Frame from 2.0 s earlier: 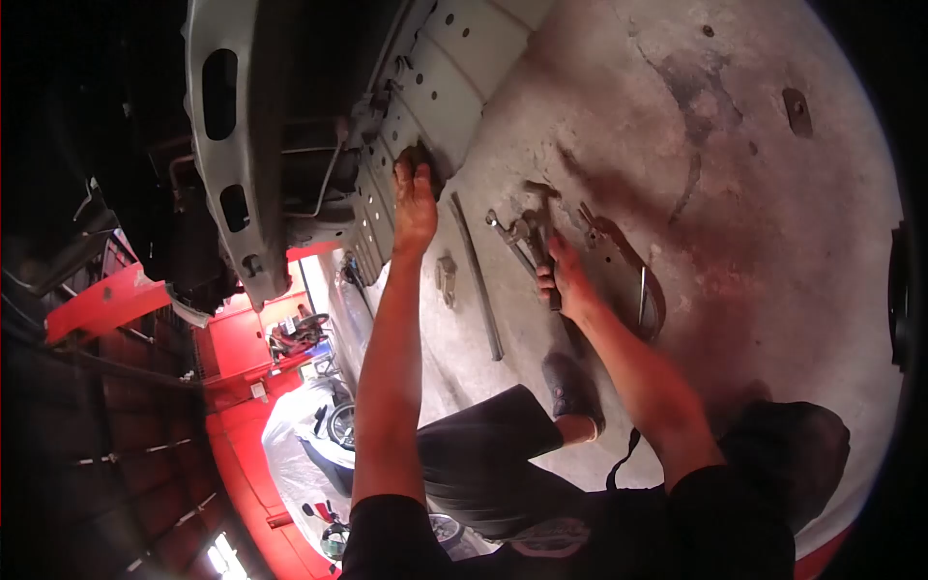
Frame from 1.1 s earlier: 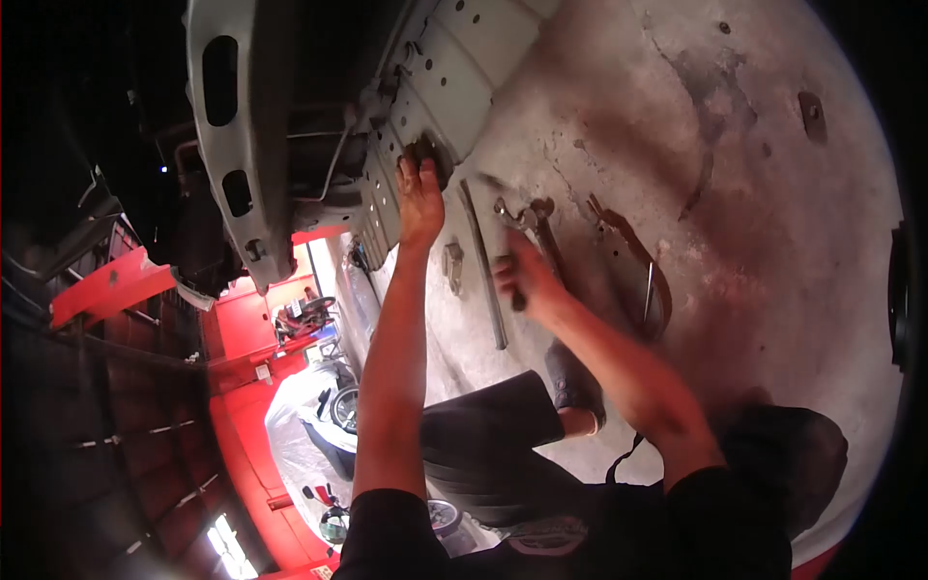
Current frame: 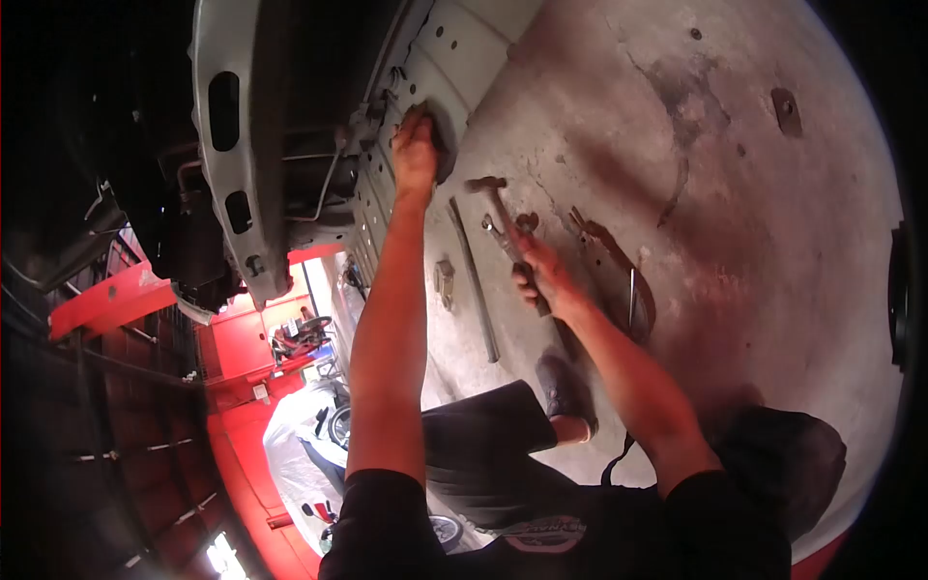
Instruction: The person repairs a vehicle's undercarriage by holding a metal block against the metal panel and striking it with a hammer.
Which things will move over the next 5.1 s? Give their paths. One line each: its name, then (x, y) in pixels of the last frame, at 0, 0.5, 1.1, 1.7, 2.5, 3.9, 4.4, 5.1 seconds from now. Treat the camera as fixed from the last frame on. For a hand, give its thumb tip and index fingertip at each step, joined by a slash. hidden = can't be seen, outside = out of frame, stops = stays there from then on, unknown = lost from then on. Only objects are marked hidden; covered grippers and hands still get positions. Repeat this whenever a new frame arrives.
ball-peen hammer with metal handle: (510, 235) (537, 233) (480, 234) (572, 217) (517, 216) (610, 189) (509, 218) (469, 244)
rectangular metal block: (423, 123) (428, 128) (432, 124) (428, 121) (427, 125) (447, 273) (435, 241) (433, 248)
left hand: (424, 119)/(424, 104) (427, 135)/(423, 123) (431, 126)/(424, 113) (426, 123)/(419, 108) (429, 127)/(422, 113) (423, 264)/(445, 244) (429, 243)/(436, 225) (420, 249)/(434, 235)
right hand: (524, 238)/(511, 239) (544, 234)/(537, 247) (498, 248)/(490, 267) (559, 214)/(549, 218) (509, 220)/(504, 226) (600, 214)/(610, 197) (516, 249)/(521, 220) (480, 269)/(487, 244)

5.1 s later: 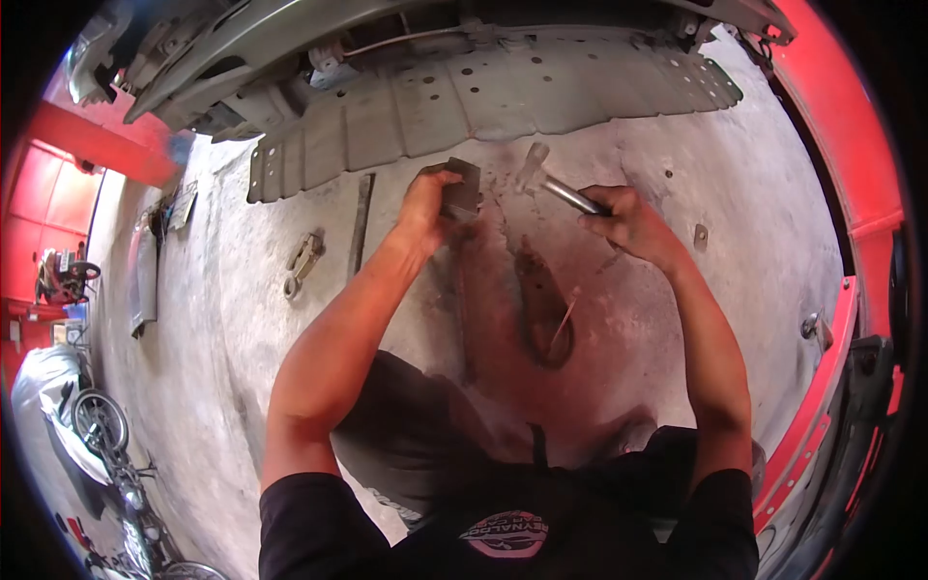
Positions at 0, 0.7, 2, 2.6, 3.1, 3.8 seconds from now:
ball-peen hammer with metal handle: (571, 196) (539, 168) (533, 60) (492, 134) (383, 29) (348, 85)
rectangular metal block: (461, 186) (452, 187) (422, 168) (428, 171) (308, 198) (299, 203)
left hand: (455, 176)/(465, 174) (430, 177)/(443, 162) (393, 157)/(397, 131) (401, 158)/(408, 136) (284, 202)/(284, 178) (275, 203)/(273, 181)
right hand: (583, 220)/(580, 206) (534, 214)/(544, 192) (533, 128)/(542, 65) (530, 175)/(519, 139) (374, 131)/(382, 53) (364, 171)/(360, 113)

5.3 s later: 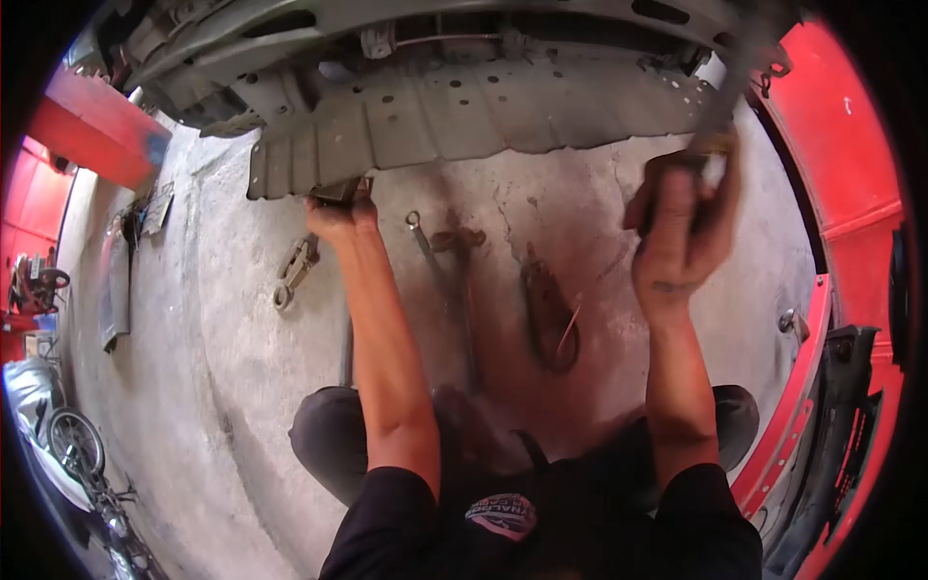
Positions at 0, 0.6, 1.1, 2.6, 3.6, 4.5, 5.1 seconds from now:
ball-peen hammer with metal handle: (721, 109) (600, 68) (427, 107) (544, 273) (565, 226) (562, 247) (527, 265)
rectangular metal block: (336, 190) (328, 195) (314, 201) (515, 130) (500, 129) (480, 115) (520, 129)
left hand: (304, 188)/(308, 159) (297, 194)/(297, 168) (285, 201)/(283, 175) (518, 140)/(515, 117) (494, 119)/(500, 98) (488, 103)/(480, 95) (516, 141)/(528, 125)
right hand: (648, 174)/(694, 119) (539, 185)/(558, 113) (450, 180)/(452, 123) (551, 275)/(541, 281) (572, 236)/(559, 249) (565, 251)/(549, 256) (537, 270)/(518, 272)

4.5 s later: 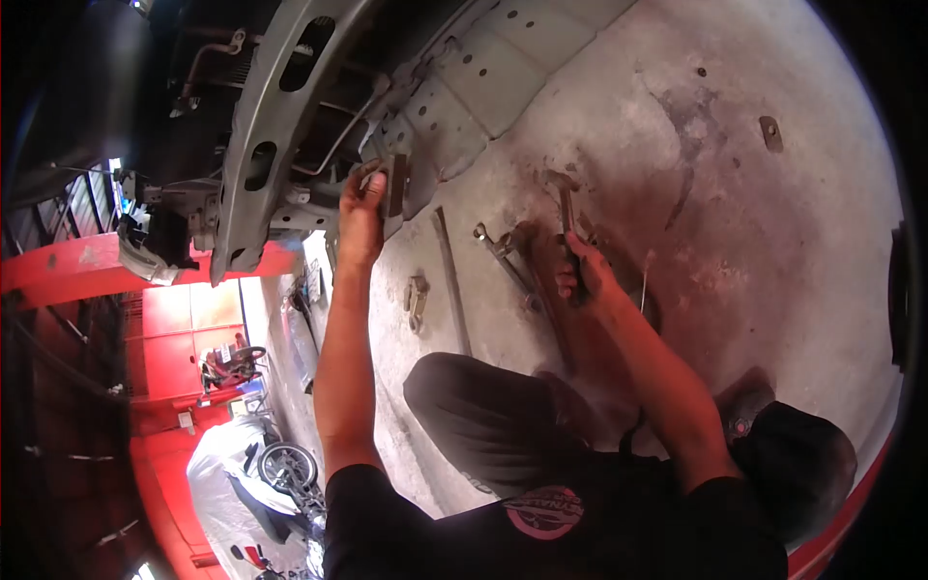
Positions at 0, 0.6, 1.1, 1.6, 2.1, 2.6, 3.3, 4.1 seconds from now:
ball-peen hammer with metal handle: (568, 228) (552, 254) (543, 212) (559, 248) (550, 228) (546, 218) (553, 225) (556, 225)
rectangular metal block: (390, 184) (428, 167) (416, 175) (429, 165) (432, 147) (411, 185) (474, 226) (433, 141)
left hand: (381, 177)/(386, 164) (431, 181)/(435, 156) (412, 190)/(423, 171) (429, 176)/(436, 158) (436, 176)/(443, 155) (407, 192)/(414, 175) (447, 220)/(471, 208) (426, 150)/(420, 132)
right hand: (570, 232)/(561, 242) (562, 257)/(547, 263) (563, 202)/(546, 220) (569, 254)/(552, 265) (562, 242)/(546, 262) (557, 226)/(553, 258) (555, 251)/(562, 246) (567, 245)/(570, 225)

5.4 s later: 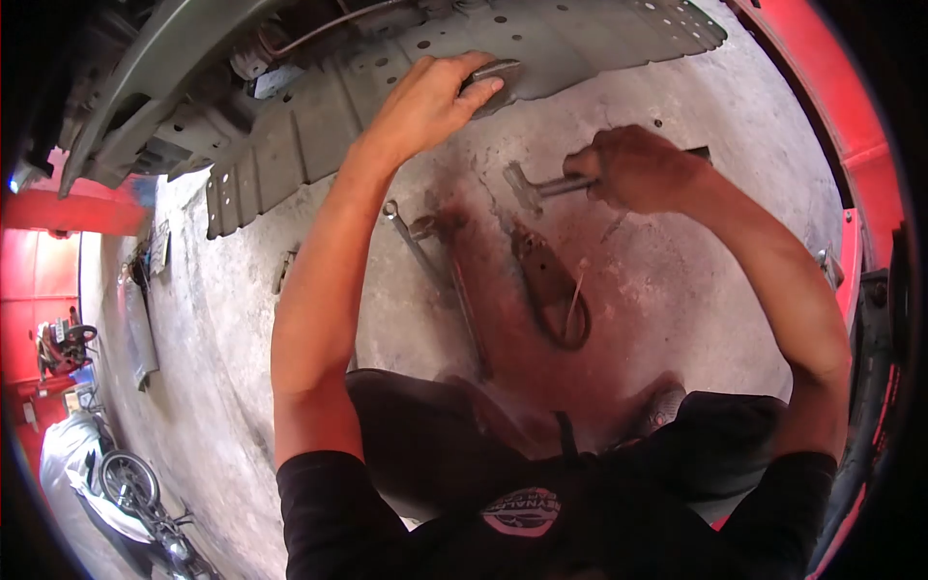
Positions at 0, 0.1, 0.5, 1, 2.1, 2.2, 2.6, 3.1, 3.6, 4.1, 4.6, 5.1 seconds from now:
ball-peen hammer with metal handle: (573, 183) (563, 157) (548, 128) (590, 208) (546, 129) (547, 160) (547, 169) (563, 223) (542, 166) (563, 137) (584, 182) (635, 208)
rectangular metal block: (494, 80) (497, 81) (498, 85) (493, 88) (484, 85) (486, 87) (489, 90) (486, 86) (486, 84) (496, 85) (507, 76) (548, 65)
left hand: (497, 88)/(495, 66) (500, 89)/(499, 67) (501, 96)/(502, 64) (500, 98)/(497, 66) (487, 94)/(485, 63) (490, 99)/(486, 69) (491, 99)/(488, 68) (489, 98)/(484, 68) (492, 97)/(485, 67) (492, 100)/(488, 74) (513, 88)/(505, 63) (554, 75)/(544, 50)
right hand: (600, 190)/(580, 172) (591, 169)/(567, 146) (590, 128)/(572, 116) (607, 187)/(593, 176) (580, 143)/(569, 133) (580, 164)/(568, 154) (575, 175)/(562, 163) (570, 195)/(562, 185) (567, 177)/(556, 156) (597, 167)/(586, 161) (613, 165)/(599, 153) (645, 206)/(645, 196)

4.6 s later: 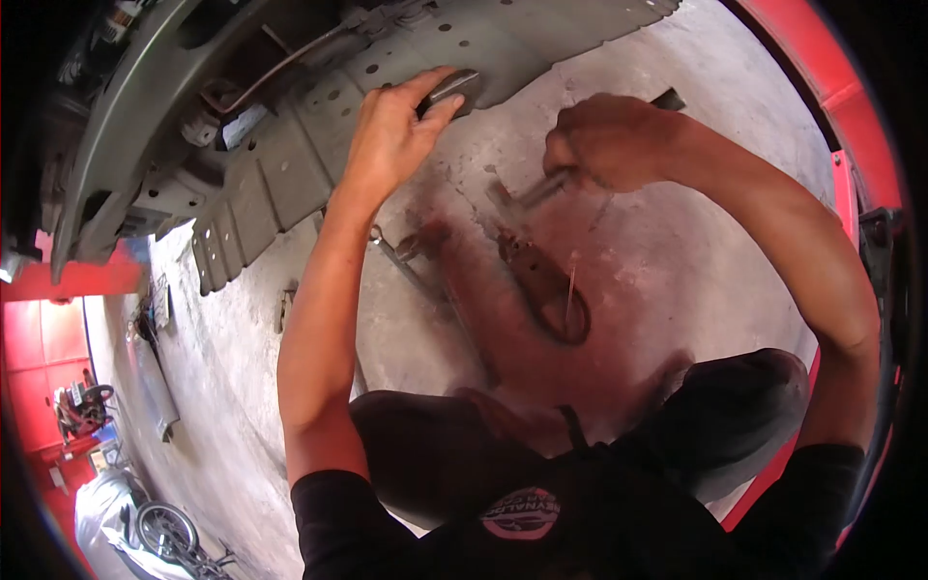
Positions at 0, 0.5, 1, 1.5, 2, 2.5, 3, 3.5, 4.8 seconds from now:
ball-peen hammer with metal handle: (551, 184) (610, 200) (566, 114) (582, 150) (580, 105) (600, 93) (582, 157) (598, 198) (552, 126)
rectangular metal block: (452, 90) (493, 70) (493, 66) (492, 67) (498, 65) (514, 53) (484, 65) stops
left hand: (460, 102)/(449, 76) (500, 80)/(486, 54) (500, 71)/(486, 44) (499, 78)/(488, 54) (505, 73)/(490, 49) (525, 58)/(510, 32) (492, 82)/(479, 56) stops
right hand: (577, 162)/(562, 151) (620, 196)/(619, 185) (589, 111)/(586, 105) (608, 155)/(596, 146) (612, 112)/(599, 102) (628, 93)/(613, 79) (604, 158)/(591, 146) (608, 186)/(594, 177) (582, 134)/(570, 116)

